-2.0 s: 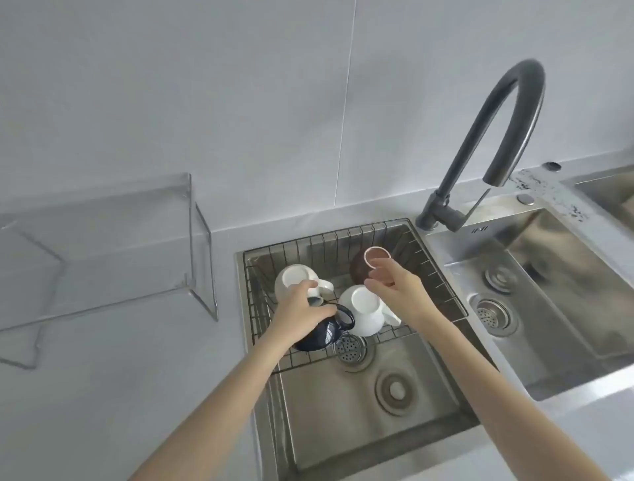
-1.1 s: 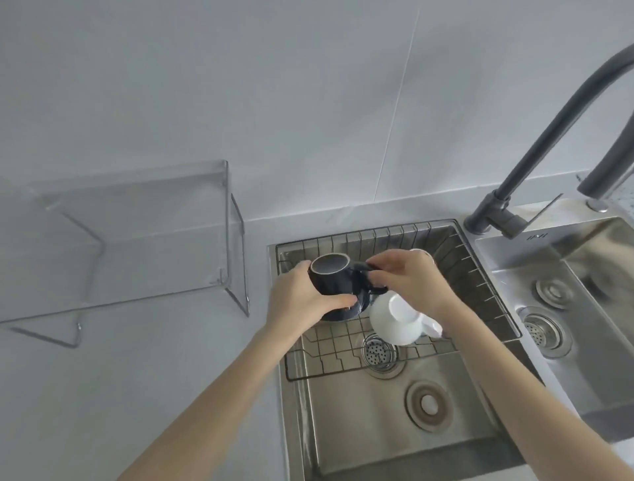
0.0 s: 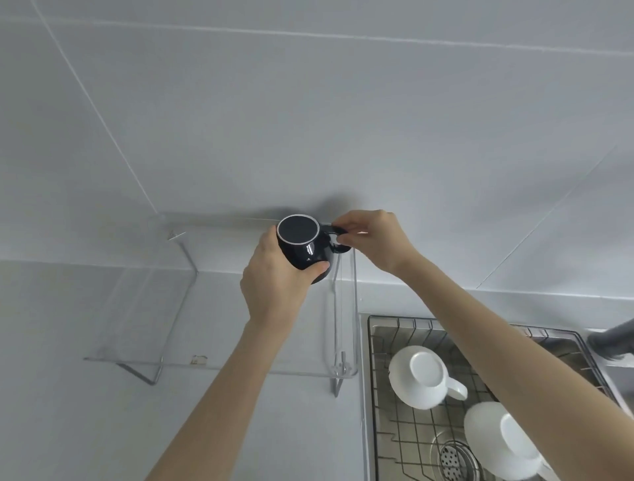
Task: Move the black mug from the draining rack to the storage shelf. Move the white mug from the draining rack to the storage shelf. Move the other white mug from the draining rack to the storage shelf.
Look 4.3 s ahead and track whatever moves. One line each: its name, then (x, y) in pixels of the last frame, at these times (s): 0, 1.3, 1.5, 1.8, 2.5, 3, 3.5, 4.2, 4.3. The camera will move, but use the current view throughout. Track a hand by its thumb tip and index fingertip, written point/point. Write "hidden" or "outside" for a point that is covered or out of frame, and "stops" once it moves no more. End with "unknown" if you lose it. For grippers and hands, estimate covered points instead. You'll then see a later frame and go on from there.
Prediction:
white mug: hidden (428, 377) (430, 380) (440, 354) (293, 319) (303, 319) stops
left hand: (328, 263)/(283, 227) (436, 396)/(410, 345) (441, 402)/(411, 352) (457, 374)/(424, 316) (308, 353)/(282, 277) (320, 337)/(287, 260) (530, 448)/(498, 372) (526, 479)/(497, 409) (520, 470)/(489, 402)
right hand: (343, 242)/(334, 234) (456, 392)/(454, 387) (458, 390)/(453, 384) (470, 364)/(470, 348) (312, 333)/(320, 334) (341, 337)/(345, 312) (537, 387)/(525, 369) (545, 471)/(550, 467) (542, 463)/(542, 455)

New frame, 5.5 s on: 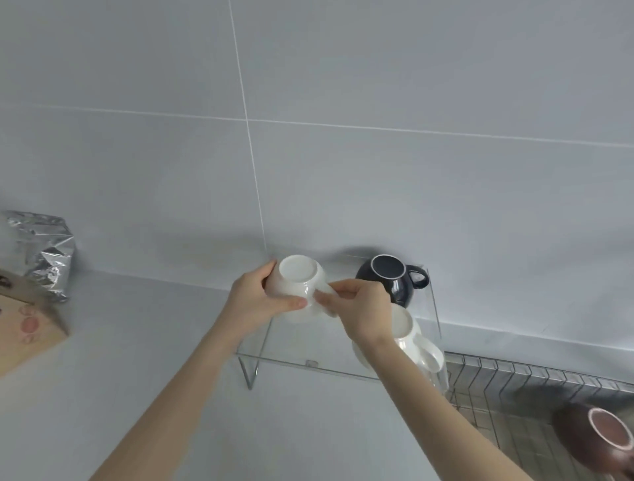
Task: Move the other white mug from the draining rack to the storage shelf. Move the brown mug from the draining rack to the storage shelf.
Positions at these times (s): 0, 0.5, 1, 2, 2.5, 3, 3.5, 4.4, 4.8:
white mug: (299, 286) (292, 266) (293, 268) hidden hidden hidden (290, 267) stops
brown mug: (596, 436) (596, 436) (596, 436) (596, 436) (600, 438) (610, 412) (508, 316) (276, 317) (281, 320)
left hand: (311, 305)/(295, 275) (296, 282)/(285, 257) (295, 278)/(276, 254) (604, 438)/(576, 400) (617, 463)/(583, 405) outside/(600, 384) (549, 352)/(513, 302) (276, 337)/(273, 297) (282, 328)/(267, 279)
right hand: (315, 290)/(320, 293) (303, 271)/(309, 271) (318, 284)/(319, 263) outside outside outside (569, 332)/(563, 330) (300, 322)/(301, 321) (323, 315)/(318, 299)

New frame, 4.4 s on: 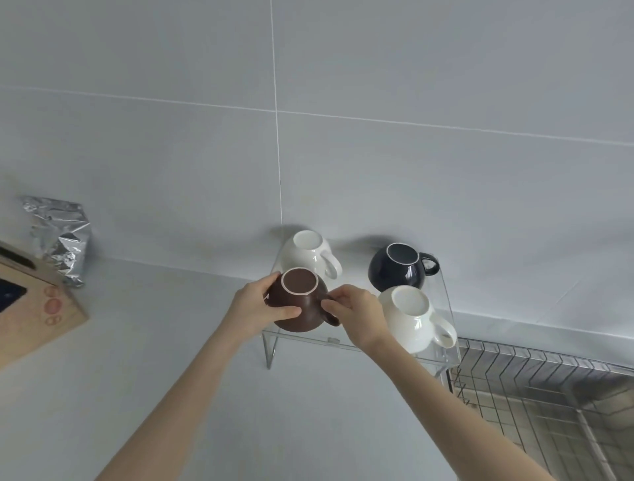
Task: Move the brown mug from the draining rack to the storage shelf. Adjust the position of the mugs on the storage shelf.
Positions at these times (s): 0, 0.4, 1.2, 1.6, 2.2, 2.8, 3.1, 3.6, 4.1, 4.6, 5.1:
left hand: (306, 314)/(297, 280) (309, 307)/(293, 262) (381, 294)/(396, 313) (380, 303)/(383, 298) (375, 249)/(376, 256) (371, 243)/(373, 251) (299, 205)/(310, 218) (279, 226)/(295, 235) (280, 236)/(294, 246) (260, 262)/(282, 267) (260, 268)/(279, 272)
right hand: (325, 302)/(324, 301) (348, 295)/(342, 281) (485, 336)/(455, 320) (487, 323)/(453, 310) (466, 260)/(443, 257) (467, 256)/(447, 249) (381, 239)/(367, 246) (355, 249)/(323, 253) (356, 241)/(329, 242) (352, 301)/(335, 299) (349, 291)/(320, 312)

